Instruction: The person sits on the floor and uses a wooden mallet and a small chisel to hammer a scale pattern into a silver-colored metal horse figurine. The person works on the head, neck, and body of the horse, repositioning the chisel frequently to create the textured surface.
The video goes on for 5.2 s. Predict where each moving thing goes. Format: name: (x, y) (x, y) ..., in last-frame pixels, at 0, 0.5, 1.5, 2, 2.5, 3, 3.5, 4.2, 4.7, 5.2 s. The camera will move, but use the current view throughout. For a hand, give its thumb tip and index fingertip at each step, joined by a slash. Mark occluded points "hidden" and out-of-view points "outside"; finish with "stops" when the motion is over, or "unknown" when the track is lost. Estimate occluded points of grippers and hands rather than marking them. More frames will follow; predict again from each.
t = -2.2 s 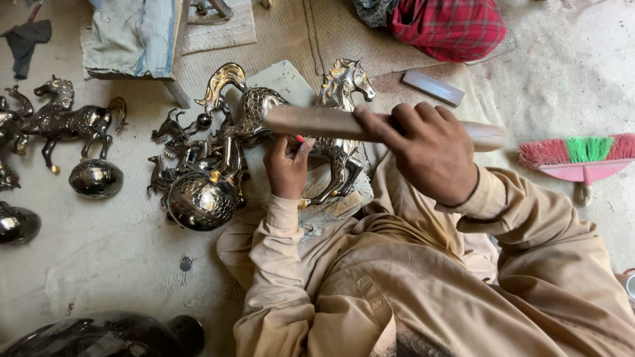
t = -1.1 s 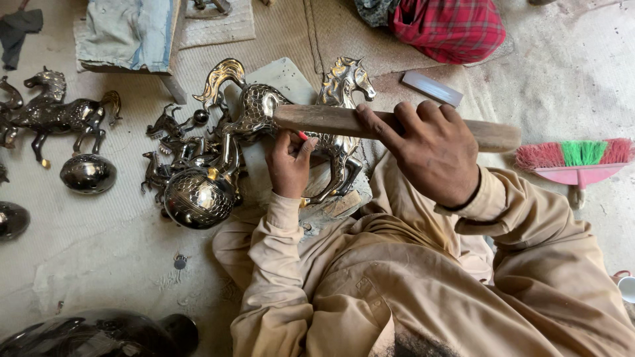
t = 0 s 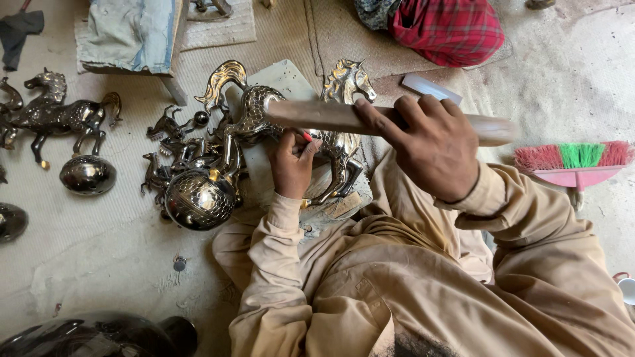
wooden mallet stick: (391, 122) (389, 119) (395, 109) (389, 108) (409, 117) (416, 113) (409, 114) (402, 119) (397, 120) (414, 130)
small chisel with red grip: (307, 136) (308, 134) (309, 134) (310, 133) (312, 133) (312, 132) (312, 132) (316, 138) stops
left hand: (320, 141)/(308, 141) (321, 141)/(310, 134) (324, 142)/(312, 133) (323, 141)/(311, 132) (327, 142)/(316, 132) (325, 141)/(316, 131) (327, 144)/(316, 133) (330, 149)/(319, 143) stops
right hand: (396, 129)/(361, 99) (399, 127)/(364, 101) (403, 118)/(368, 86) (404, 113)/(369, 87) (410, 119)/(371, 92) (417, 121)/(372, 89) (415, 123)/(375, 88) (411, 129)/(376, 96) (414, 130)/(386, 102) (414, 136)/(382, 110)

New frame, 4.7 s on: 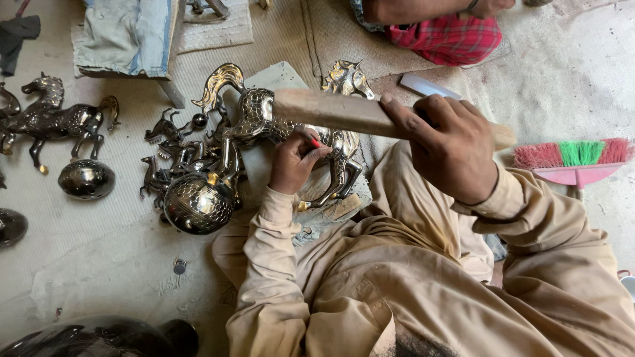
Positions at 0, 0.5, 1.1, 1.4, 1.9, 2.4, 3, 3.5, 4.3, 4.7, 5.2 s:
wooden mallet stick: (393, 120) (410, 130) (421, 136) (421, 132) (415, 120) (430, 129) (419, 117) (424, 118) (431, 127) (431, 131) (427, 123)
small chisel with red grip: (314, 142) (316, 144) (321, 146) (322, 144) (323, 140) (325, 141) (324, 139) (329, 139) stops
left hand: (328, 152)/(317, 146) (328, 150)/(320, 145) (330, 153)/(321, 146) (332, 154)/(326, 146) (334, 153)/(328, 143) (337, 155)/(327, 145) (336, 154)/(328, 139) (337, 154)/(335, 141) (335, 152)/(334, 140) (338, 156)/(337, 145) (337, 152)/(334, 138)
right hand: (410, 129)/(382, 102) (410, 136)/(378, 111) (415, 141)/(389, 115) (421, 140)/(397, 111) (432, 132)/(401, 106) (431, 132)/(402, 101) (429, 125)/(410, 97) (432, 122)/(409, 92) (432, 127)/(406, 102) (435, 133)/(409, 104) (439, 131)/(412, 103)

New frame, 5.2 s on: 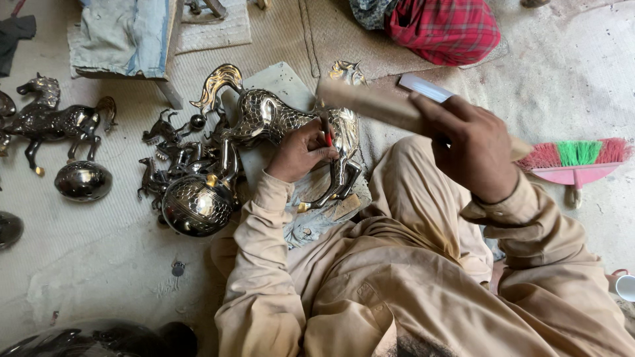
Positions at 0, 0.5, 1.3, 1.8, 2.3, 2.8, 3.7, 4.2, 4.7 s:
wooden mallet stick: (424, 119) (431, 125) (426, 120) (431, 131) (422, 124) (432, 132) (433, 130) (429, 126) (426, 124)
left hand: (335, 150)/(332, 137) (336, 153)/(338, 138) (338, 155)/(338, 142) (338, 159)/(337, 145) (337, 158)/(334, 143) (337, 160)/(337, 146) stops

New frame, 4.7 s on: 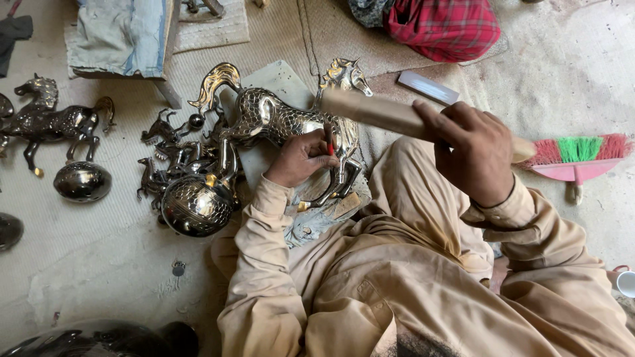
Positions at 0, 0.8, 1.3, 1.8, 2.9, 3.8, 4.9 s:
wooden mallet stick: (428, 125) (430, 132) (430, 134) (427, 129) (429, 132) (431, 143) (432, 138)
small chisel with red grip: (329, 146) (333, 149) (334, 149) (337, 151) (338, 154) stops
left hand: (337, 161)/(336, 148) (338, 164)/(339, 151) (339, 165)/(340, 148) (342, 168)/(342, 148) (342, 170)/(346, 151) stops
right hand: (437, 133)/(416, 103) (436, 133)/(410, 108) (440, 134)/(417, 112) (441, 138)/(420, 110) (442, 143)/(417, 113) (442, 144)/(419, 120) (444, 145)/(424, 117)

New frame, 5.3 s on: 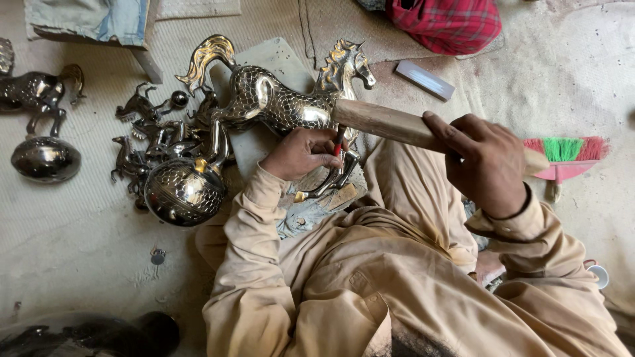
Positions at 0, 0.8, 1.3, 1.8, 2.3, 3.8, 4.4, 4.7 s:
wooden mallet stick: (440, 137) (440, 135) (436, 130) (386, 144) (345, 163) (428, 128) (464, 103) (483, 100)
small chisel with red grip: (338, 147) (337, 148) (335, 148) (215, 108) (204, 108) (344, 117) (351, 114) (354, 115)
large silver horse figurine on a ball base: (277, 104) (277, 104) (277, 104) (277, 104) (273, 105) (301, 135) stops
left hand: (340, 164)/(345, 150) (341, 167)/(346, 151) (338, 166)/(345, 152) (223, 116)/(218, 112) (210, 117)/(210, 124) (357, 133)/(351, 116) (364, 129)/(355, 114) (367, 134)/(362, 116)
right hand: (449, 141)/(431, 114) (450, 145)/(431, 113) (451, 138)/(438, 110) (384, 177)/(383, 157) (336, 190)/(335, 168) (426, 174)/(431, 134) (476, 114)/(456, 80) (477, 100)/(458, 74)

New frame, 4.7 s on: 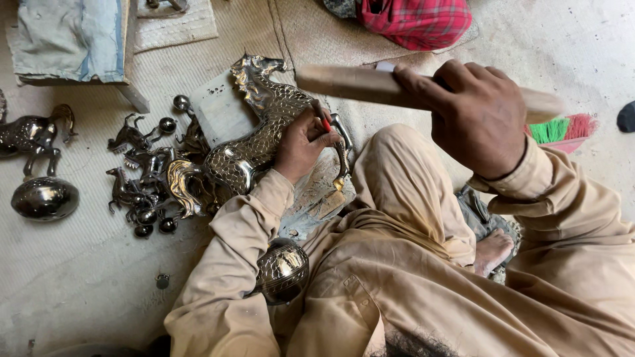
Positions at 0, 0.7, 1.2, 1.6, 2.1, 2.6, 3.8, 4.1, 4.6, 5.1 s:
wooden mallet stick: (429, 92) (428, 94) (428, 93) (438, 102) (433, 102) (436, 108) (453, 131) (448, 123) (448, 125) (453, 138)
small chisel with red grip: (324, 121) (330, 123) (333, 126) (336, 128) (344, 131) (346, 136) (351, 141) (351, 142) stops
left hand: (340, 137)/(332, 121) (342, 141)/(335, 123) (346, 145)/(339, 128) (348, 146)/(342, 128) (351, 149)/(350, 134) (352, 154)/(352, 138) (356, 158)/(355, 143) (356, 159)/(357, 143) (358, 166)/(356, 149) (359, 164)/(357, 149)
right hand: (425, 93)/(400, 71) (437, 99)/(407, 73) (440, 98)/(414, 79) (444, 102)/(415, 82) (445, 107)/(420, 85) (448, 114)/(421, 99) (461, 133)/(437, 108) (458, 132)/(436, 106) (459, 142)/(435, 114) (467, 148)/(441, 114)

